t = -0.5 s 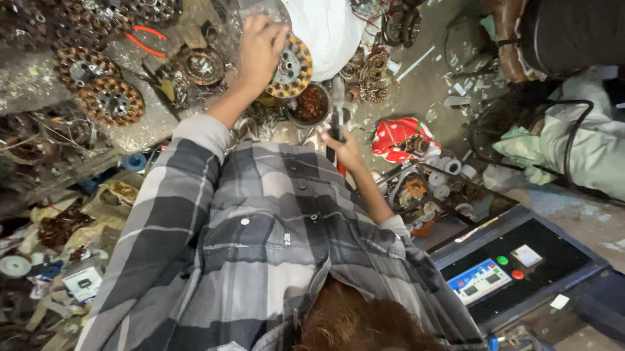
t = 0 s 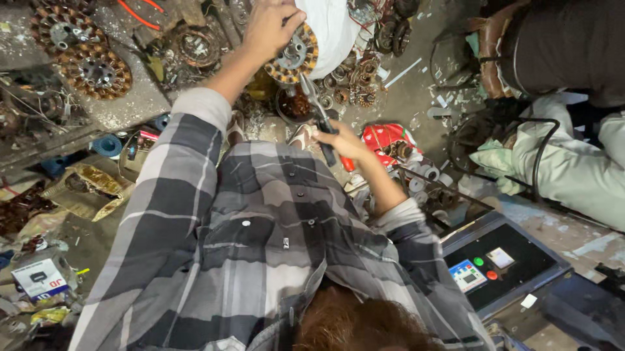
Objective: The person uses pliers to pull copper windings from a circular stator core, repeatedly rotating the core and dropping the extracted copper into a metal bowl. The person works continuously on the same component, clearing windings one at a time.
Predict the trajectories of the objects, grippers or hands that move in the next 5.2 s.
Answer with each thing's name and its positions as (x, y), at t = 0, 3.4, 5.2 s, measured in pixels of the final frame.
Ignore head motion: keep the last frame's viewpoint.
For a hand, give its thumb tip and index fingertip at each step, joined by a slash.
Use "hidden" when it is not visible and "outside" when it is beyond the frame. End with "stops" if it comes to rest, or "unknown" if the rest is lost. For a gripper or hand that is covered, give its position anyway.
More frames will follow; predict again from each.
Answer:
round stator core with copper windings: (291, 53) (305, 52) (309, 52)
left hand: (302, 17)/(298, 14) (318, 24)/(308, 14) (323, 39)/(313, 31)

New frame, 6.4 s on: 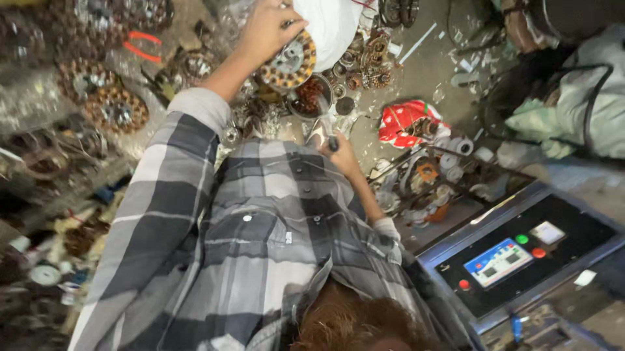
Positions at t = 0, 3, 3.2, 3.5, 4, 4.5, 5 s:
red and black handled cutting pliers: (330, 138) (324, 114) (319, 120) (321, 120) (325, 113) (315, 112) (318, 113)
right hand: (320, 150)/(328, 139) (315, 127)/(322, 122) (308, 129)/(316, 127) (309, 130)/(315, 130) (313, 127)/(321, 130) (307, 129)/(312, 130) (306, 123)/(314, 125)

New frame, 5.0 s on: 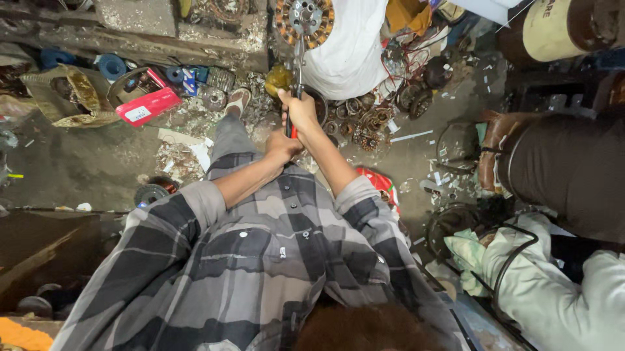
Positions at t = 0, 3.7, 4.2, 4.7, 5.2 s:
red and black handled cutting pliers: (296, 92) (302, 83) (302, 90) (308, 83) (290, 87)
round stator core with copper windings: (304, 19) (316, 16) (312, 18) (323, 11) (297, 10)
left hand: (303, 145)/(298, 142) outside outside outside outside
right hand: (279, 92)/(285, 99) (292, 89)/(292, 95) (290, 98)/(288, 100) (296, 98)/(296, 104) (278, 80)/(278, 89)

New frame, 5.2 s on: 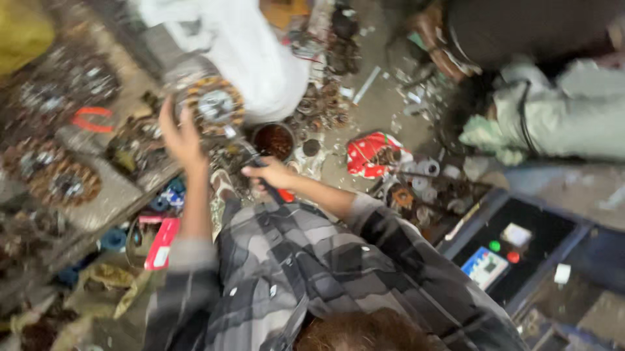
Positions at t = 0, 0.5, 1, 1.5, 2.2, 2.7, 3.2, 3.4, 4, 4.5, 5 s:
red and black handled cutting pliers: (258, 164) (241, 169) (238, 166) (248, 166) (284, 162) (263, 161) (257, 149) (258, 148) (259, 150) (248, 145) (225, 168)
round stator core with copper windings: (214, 105) (214, 105) (214, 105) (214, 105) (234, 93) (236, 93) (228, 93) (227, 93) (226, 94) (218, 90) (202, 114)
left hand: (188, 108)/(172, 96) (279, 210)/(266, 194) (274, 203)/(266, 210) (263, 207)/(253, 199) (215, 62)/(215, 60) (226, 56)/(220, 57) (223, 57)/(224, 57) (225, 58)/(229, 62) (222, 53)/(227, 58) (198, 59)/(192, 47) (267, 224)/(248, 201)
right hand: (245, 168)/(251, 173) (227, 176)/(234, 181) (226, 179)/(233, 178) (238, 177)/(239, 179) (274, 179)/(270, 165) (256, 179)/(250, 169) (253, 163)/(252, 166) (253, 165)/(255, 165) (255, 159)/(252, 164) (243, 159)/(247, 165) (213, 177)/(216, 180)

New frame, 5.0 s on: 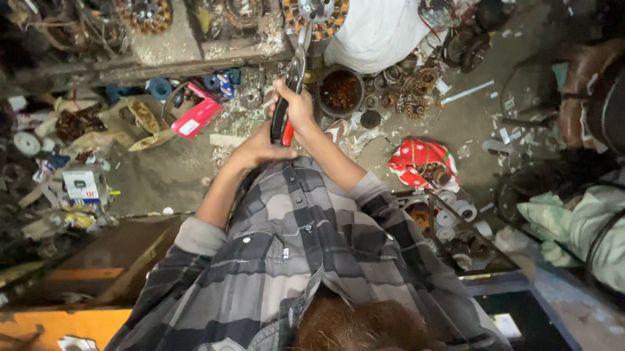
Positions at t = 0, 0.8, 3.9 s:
red and black handled cutting pliers: (292, 82) (287, 81) (343, 106)
left hand: (293, 157)/(289, 127) (285, 132)/(276, 126) unknown
right hand: (277, 82)/(276, 88) (268, 81)/(274, 90) (333, 127)/(327, 121)

